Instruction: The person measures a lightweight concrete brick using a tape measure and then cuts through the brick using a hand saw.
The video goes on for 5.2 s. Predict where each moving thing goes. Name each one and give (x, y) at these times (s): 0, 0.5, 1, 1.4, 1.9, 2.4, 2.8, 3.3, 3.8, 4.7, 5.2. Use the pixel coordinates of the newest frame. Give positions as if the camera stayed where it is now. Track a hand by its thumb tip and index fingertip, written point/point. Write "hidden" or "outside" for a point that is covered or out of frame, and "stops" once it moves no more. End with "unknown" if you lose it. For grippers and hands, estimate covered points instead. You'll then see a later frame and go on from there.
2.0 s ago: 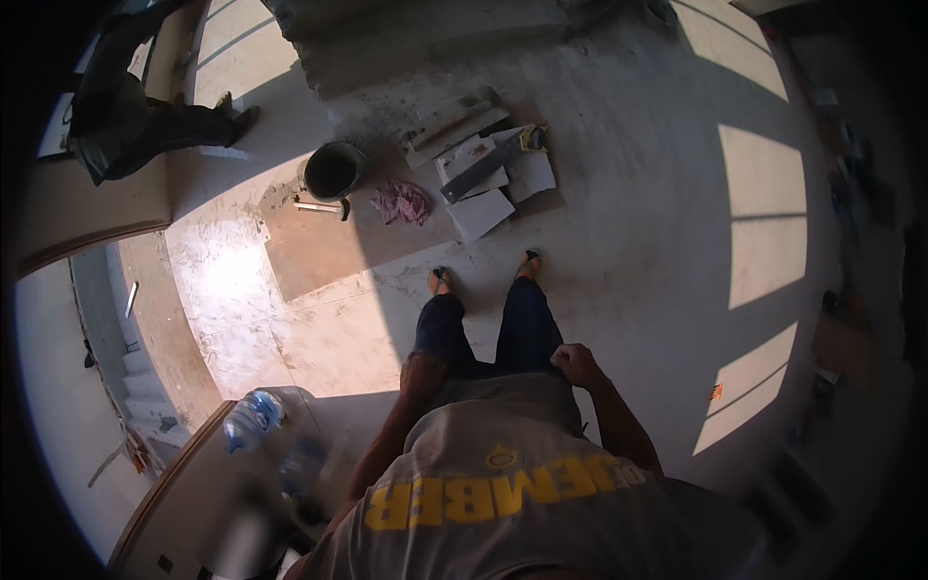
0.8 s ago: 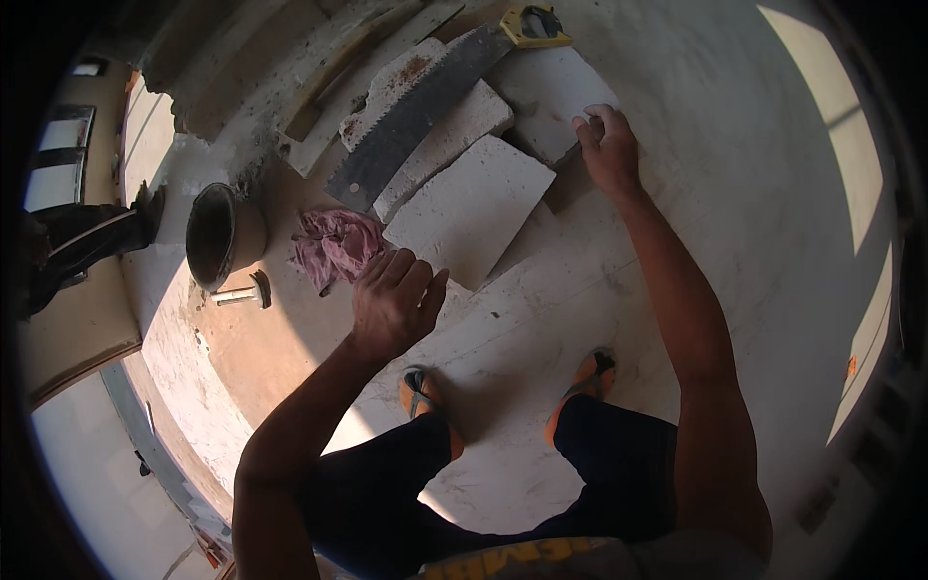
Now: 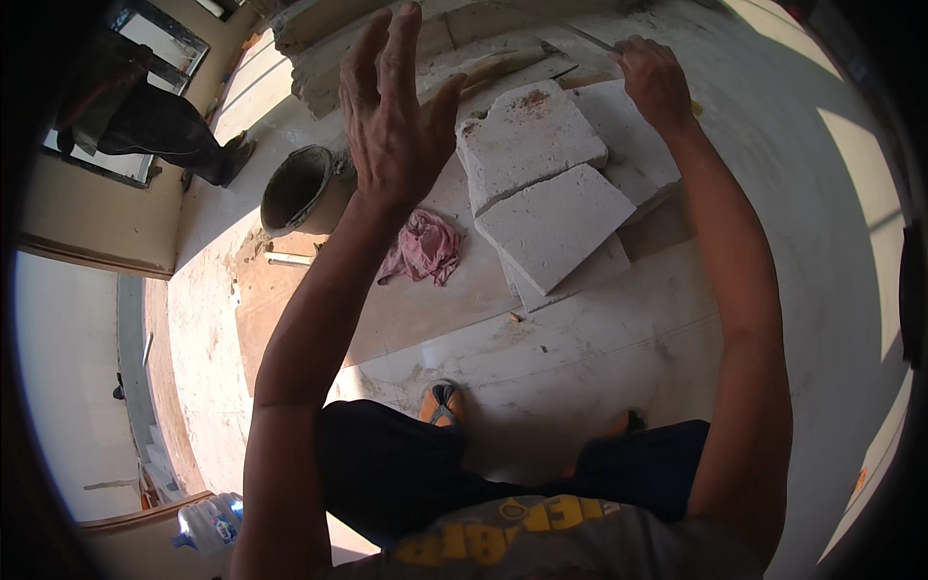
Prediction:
hand saw with yellow handle: (606, 45) (720, 249) (676, 280) stops
brown-stained white brick piece: (525, 138) (525, 138) (525, 138) (525, 138) (536, 145) (506, 168) (391, 286) (311, 346) (253, 350) stops
small white brick piece: (554, 225) (554, 225) (554, 225) (558, 224) (597, 243) (626, 237) (589, 261) (393, 311) (311, 327) (303, 322) (303, 322)
small whitish brick fragment: hidden hidden (609, 151) (609, 151) (609, 151) (609, 151) (609, 151) (609, 151) (609, 151) (596, 146) (450, 189)
left hand: (473, 79)/(438, 12) (543, 267)/(522, 178) (500, 251)/(475, 241) (455, 192)/(456, 204) (492, 146)/(478, 171) (472, 164)/(468, 184) (372, 310)/(390, 302) (311, 370)/(326, 363) (236, 370)/(244, 364) (506, 291)/(514, 276) (465, 355)/(466, 341)
right hand: (615, 56)/(620, 52) (728, 216)/(739, 217) (696, 244)/(711, 240) (595, 200)/(602, 213) (644, 223)/(635, 235) (689, 205)/(670, 208) (664, 210)/(646, 212) (422, 294)/(434, 298) (322, 352)/(345, 360) (595, 160)/(613, 141) (525, 134)/(538, 107)

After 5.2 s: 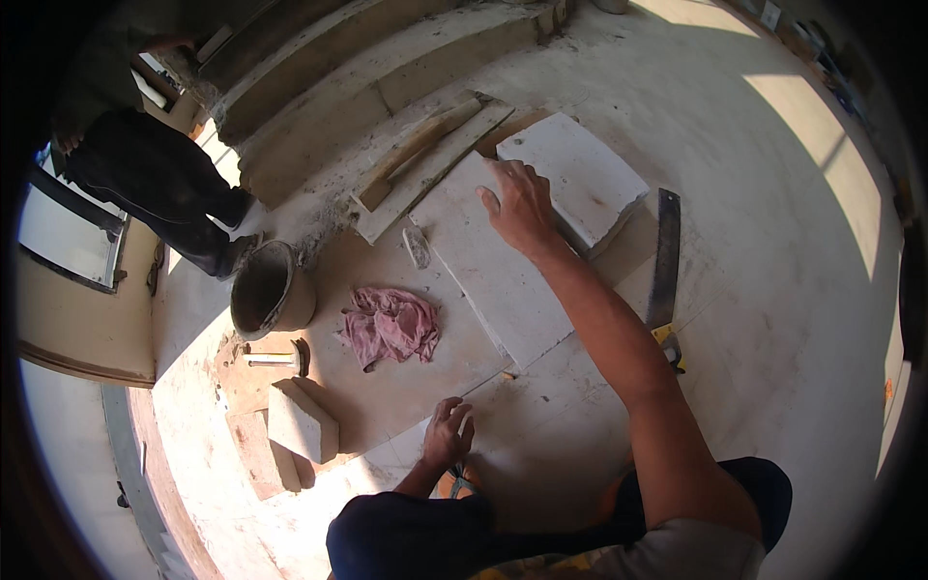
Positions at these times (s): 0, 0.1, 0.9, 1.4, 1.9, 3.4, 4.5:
medium white brick piece with broken end: (577, 177) (577, 177) (581, 175) (590, 164) (588, 180) (512, 244) (510, 251)
left hand: (471, 421)/(469, 408) (465, 418)/(463, 404) (268, 165)/(236, 134) (515, 323)/(515, 329) (552, 235)/(603, 262) (441, 261)/(429, 267) (429, 245)/(421, 261)
right hand: (482, 191)/(489, 160) (557, 163)/(576, 137) (626, 187)/(632, 195) (638, 148)/(656, 156) (615, 169)/(632, 166) (525, 187)/(538, 154) (521, 191)/(528, 164)

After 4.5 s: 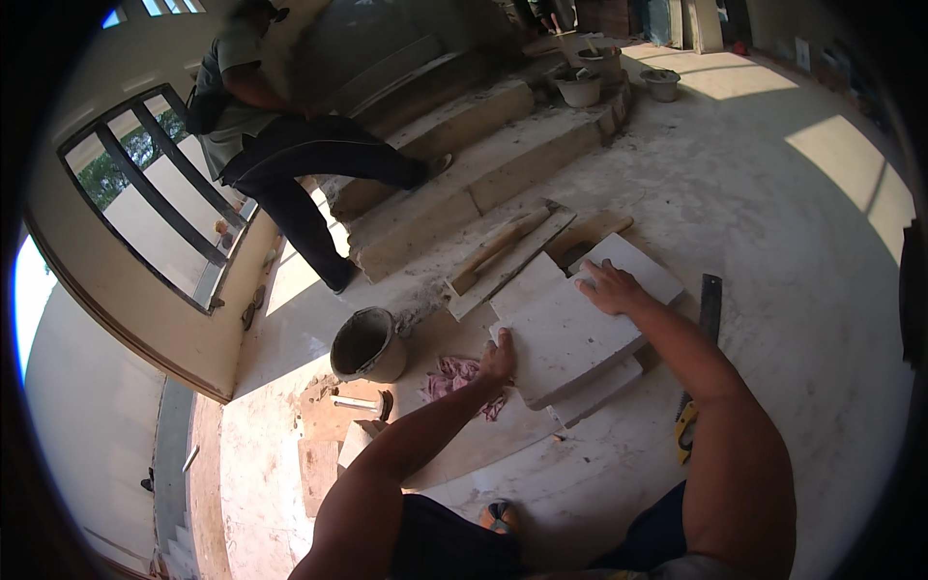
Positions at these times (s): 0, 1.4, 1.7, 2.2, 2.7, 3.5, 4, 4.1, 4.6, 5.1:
medium white brick piece with broken end: (568, 333) (575, 340) (572, 340) (552, 342) stops
black and yellow tape measure: hidden hidden (296, 186) (480, 302) (501, 368) (460, 360) (460, 352) (457, 353) stops
left hand: (506, 326)/(500, 340) (280, 163)/(293, 185) (290, 184)/(291, 200) (466, 307)/(483, 306) (480, 358)/(497, 334) (486, 341)/(465, 360) (488, 332)/(466, 341) (487, 332)/(467, 343) (486, 336)/(471, 346) (474, 344)/(471, 348)
right hand: (579, 285)/(586, 263) (589, 284)/(597, 263) (590, 283)/(599, 261) (480, 331)/(478, 276) (486, 391)/(497, 360) (548, 299)/(555, 292) (602, 273)/(600, 262) (602, 272)/(599, 262) (602, 270)/(599, 261) (631, 257)/(628, 251)

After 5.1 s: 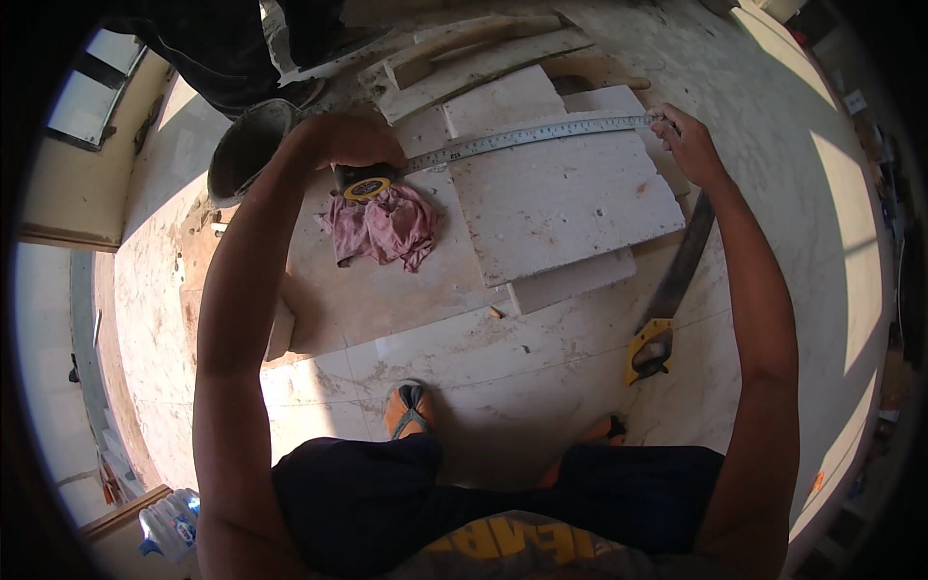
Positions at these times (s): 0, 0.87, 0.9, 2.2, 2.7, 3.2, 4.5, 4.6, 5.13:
medium white brick piece with broken end: (563, 199) (563, 199) (563, 199) (396, 263) (220, 312) (228, 308) stops
black and yellow tape measure: (365, 181) (376, 230) (379, 236) (328, 400) (191, 424) (265, 285) (571, 52) (572, 50) (584, 78)
left hand: (403, 163)/(396, 167) (430, 190)/(426, 182) (426, 199)/(425, 179) (328, 358)/(354, 347) (176, 398)/(186, 396) (276, 239)/(296, 162) (571, 77)/(571, 76) (569, 77)/(571, 76) (593, 90)/(589, 84)
right hand: (654, 124)/(650, 115) (508, 156)/(515, 135) (490, 171)/(495, 151) (470, 229)/(482, 221) (220, 307)/(252, 295) (309, 241)/(334, 242) (659, 200)/(654, 208) (659, 200)/(653, 208) (684, 220)/(678, 222)

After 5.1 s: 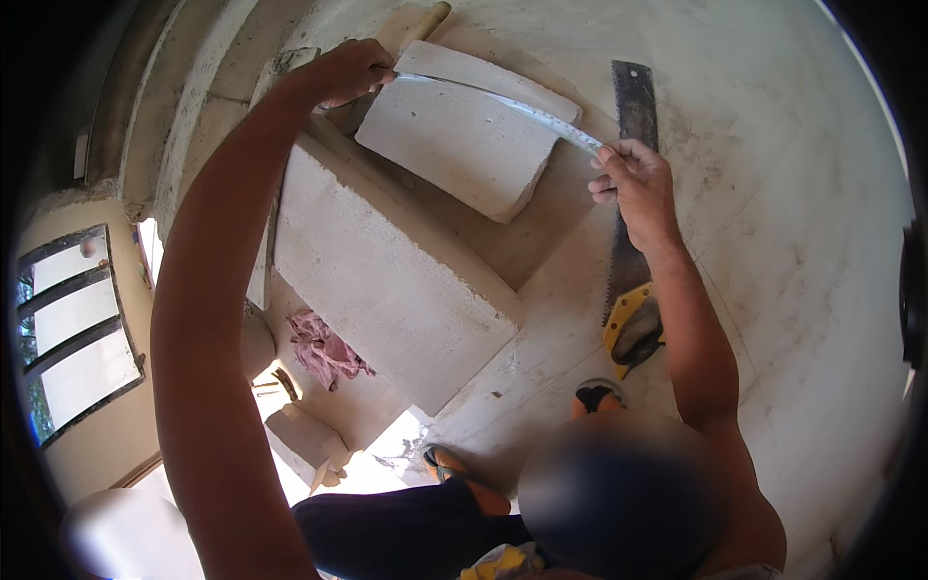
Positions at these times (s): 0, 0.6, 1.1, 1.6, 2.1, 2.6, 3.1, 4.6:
long white concrete brick: (392, 268) (392, 268) (392, 268) (392, 268) (392, 268) (392, 268) (375, 247) (419, 195)
black and yellow tape measure: (345, 104) (341, 372) (365, 405) (364, 399) (360, 410) (306, 374) (238, 217) (362, 422)
long wooden plastering float: (281, 132) (281, 132) (291, 155) (336, 73) (658, 23) (611, 23) (586, 26) (586, 26)
left hand: (384, 84)/(381, 76) (378, 359)/(338, 302) (377, 388)/(353, 377) (373, 386)/(355, 376) (363, 395)/(350, 383) (304, 352)/(302, 345) (252, 185)/(230, 168) (352, 388)/(346, 359)
right hand: (602, 150)/(598, 156) (350, 315)/(351, 294) (227, 185)/(253, 135) (284, 73)/(268, 53) (689, 30)/outside (629, 20)/outside (511, 342)/(532, 288) outside

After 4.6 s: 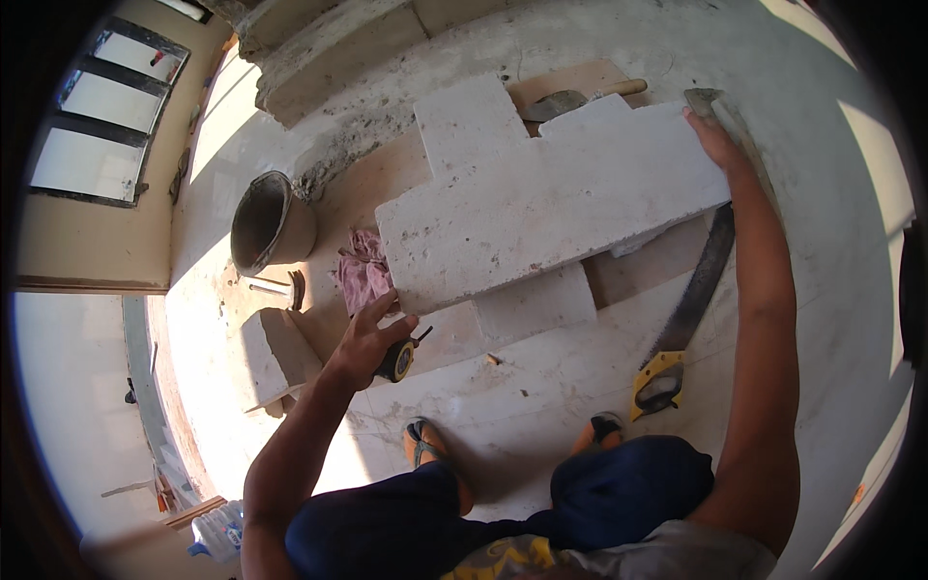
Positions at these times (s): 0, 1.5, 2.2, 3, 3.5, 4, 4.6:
black and yellow tape measure: (396, 360) (344, 227) stops
left hand: (416, 318)/(410, 294) (383, 210)/(370, 223) (374, 220)/(379, 222) stops
right hand: (683, 107)/(691, 111) (538, 146)/(530, 132) (547, 143)/(538, 131) (558, 138)/(543, 126) (551, 129)/(547, 124) (547, 130)/(552, 123) (554, 132)/(551, 133)

